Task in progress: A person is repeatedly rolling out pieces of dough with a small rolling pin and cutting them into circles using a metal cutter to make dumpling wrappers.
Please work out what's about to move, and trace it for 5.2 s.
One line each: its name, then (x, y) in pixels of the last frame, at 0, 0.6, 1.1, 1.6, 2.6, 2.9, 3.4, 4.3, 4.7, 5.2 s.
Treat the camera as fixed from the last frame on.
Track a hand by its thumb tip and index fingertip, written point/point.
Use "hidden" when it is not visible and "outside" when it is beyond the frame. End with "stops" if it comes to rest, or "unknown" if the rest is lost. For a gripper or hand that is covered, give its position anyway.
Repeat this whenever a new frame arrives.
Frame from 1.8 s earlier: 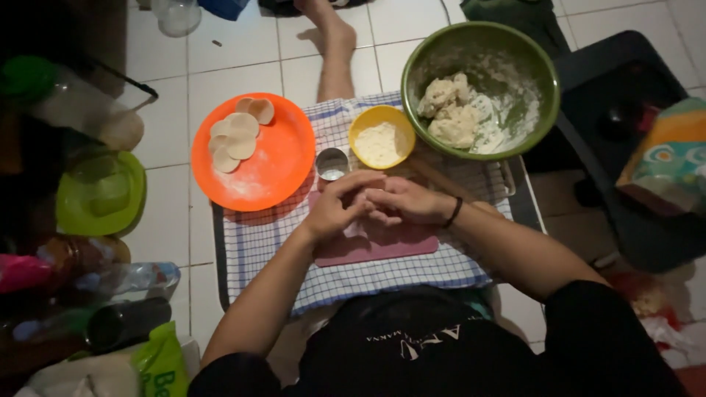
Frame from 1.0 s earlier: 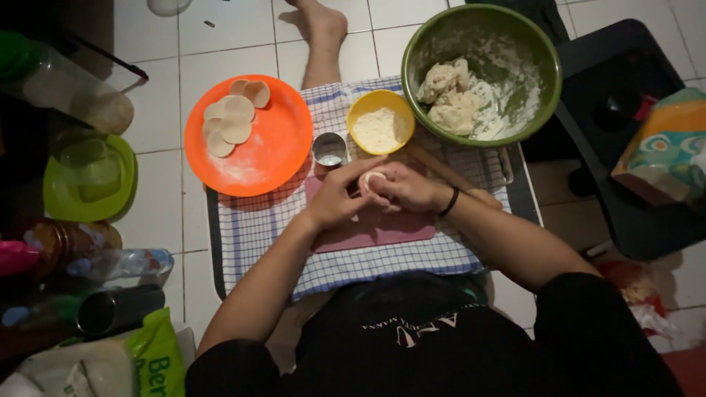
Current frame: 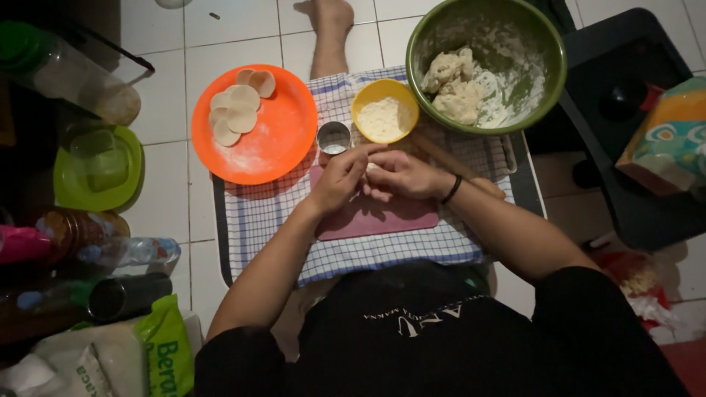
small dough ball: (372, 168) (369, 176) (367, 179) (376, 176) (371, 179) (373, 179) (368, 175) (365, 182) stops
left hand: (364, 152)/(384, 143) (358, 151)/(381, 145) (358, 149)/(384, 146) (360, 152)/(384, 159) (359, 153)/(385, 154) (357, 154)/(385, 156) (358, 155)/(384, 159) (357, 152)/(385, 149) stops
right hand: (366, 173)/(366, 183) (364, 194)/(344, 169) (361, 180)/(356, 188) (361, 198)/(359, 183) (363, 184)/(364, 190) (363, 189)/(356, 190) (365, 179)/(361, 190) (361, 183)/(360, 199) (361, 180)/(364, 199) (361, 187)/(347, 191)

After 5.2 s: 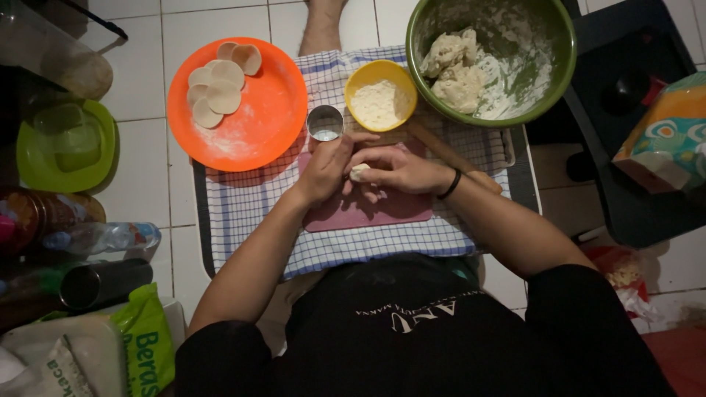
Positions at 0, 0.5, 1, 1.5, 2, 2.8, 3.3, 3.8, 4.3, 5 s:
small dough ball: (360, 172) (361, 176) (363, 179) (366, 175) (362, 182) (361, 182) (358, 190) (356, 184) (360, 182) (360, 169)
right hand: (356, 173)/(341, 177) (358, 171)/(357, 189) (362, 183)/(345, 178) (357, 181)/(353, 186) (354, 195)/(344, 189) (356, 207)/(344, 193) (358, 208)/(345, 188) (353, 190)/(343, 184) (354, 202)/(340, 189) (353, 177)/(351, 185)

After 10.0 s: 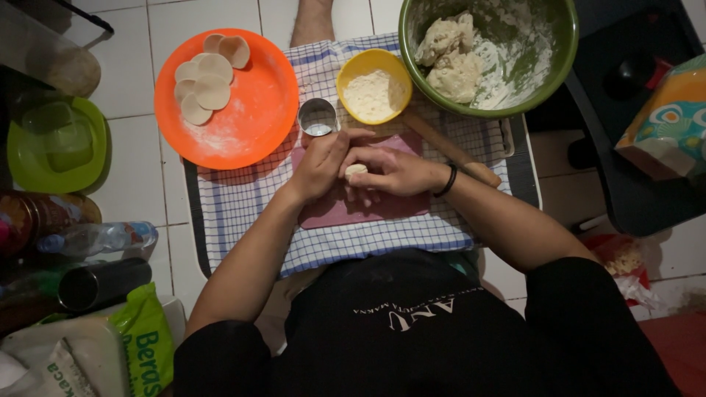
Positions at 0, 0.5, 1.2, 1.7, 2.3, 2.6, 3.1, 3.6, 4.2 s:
small dough ball: (356, 171) (356, 179) (351, 182) stops
right hand: (349, 179)/(339, 179) (349, 192)/(341, 184) (348, 189)/(336, 184) (349, 196)/(338, 198) (352, 193)/(334, 180) (352, 198)/(337, 186) (351, 192)/(340, 197) (350, 186)/(340, 195) (352, 185)/(340, 188)

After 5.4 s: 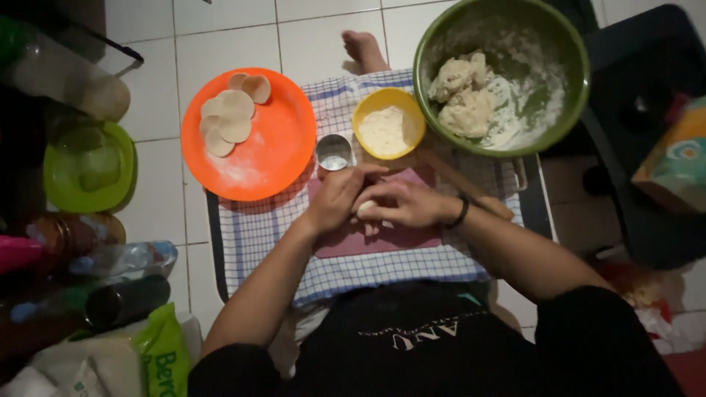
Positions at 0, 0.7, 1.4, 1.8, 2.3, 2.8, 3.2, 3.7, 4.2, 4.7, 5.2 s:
small dough ball: (366, 210) (373, 199) (379, 203) (381, 206) (382, 211) hidden hidden hidden hidden hidden (400, 198)
left hand: (360, 166)/(389, 166) (366, 177)/(389, 172) (371, 178)/(399, 180) (382, 185)/(401, 184) (379, 199)/(396, 188) (340, 266)/(340, 251) (337, 271)/(334, 255) (338, 267)/(338, 256) (403, 226)/(406, 205) (412, 196)/(424, 191) (389, 173)/(418, 172)
right hand: (362, 214)/(349, 211) (366, 209)/(355, 206) (367, 206)/(369, 215) (370, 210)/(372, 221) (369, 227)/(377, 224) (447, 251)/(446, 242) (452, 262)/(452, 250) (452, 250)/(452, 244) (409, 223)/(407, 216) (401, 218)/(394, 208) (393, 205)/(380, 207)

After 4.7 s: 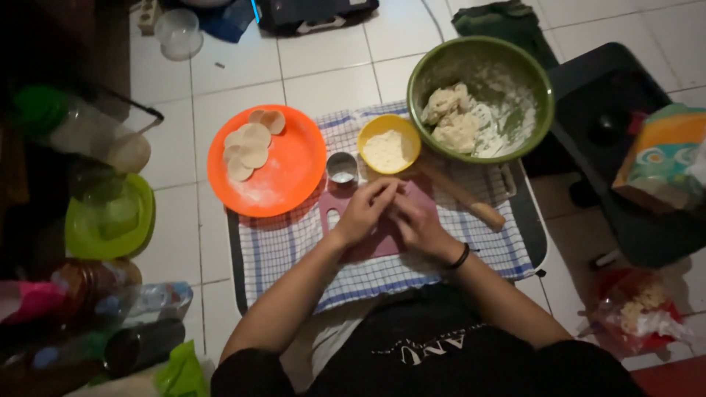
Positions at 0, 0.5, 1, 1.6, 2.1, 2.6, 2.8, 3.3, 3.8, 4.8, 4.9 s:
small dough ball: hidden (384, 190) (376, 200) stops
left hand: (394, 186)/(406, 183) (373, 167)/(399, 167) (366, 164)/(395, 166) (366, 170)/(393, 172) (365, 176)/(394, 177) (371, 171)/(396, 172) (368, 171)/(392, 172) (367, 173)/(390, 170) (369, 171)/(394, 171) (367, 172)/(390, 168) (365, 176)/(384, 169)
right hand: (387, 210)/(380, 201) (378, 197)/(367, 199) (362, 206)/(353, 218) (373, 185)/(362, 198) (370, 206)/(352, 195) (367, 208)/(357, 203) (364, 208)/(352, 198) (367, 207)/(351, 196) (364, 216)/(355, 204) stops

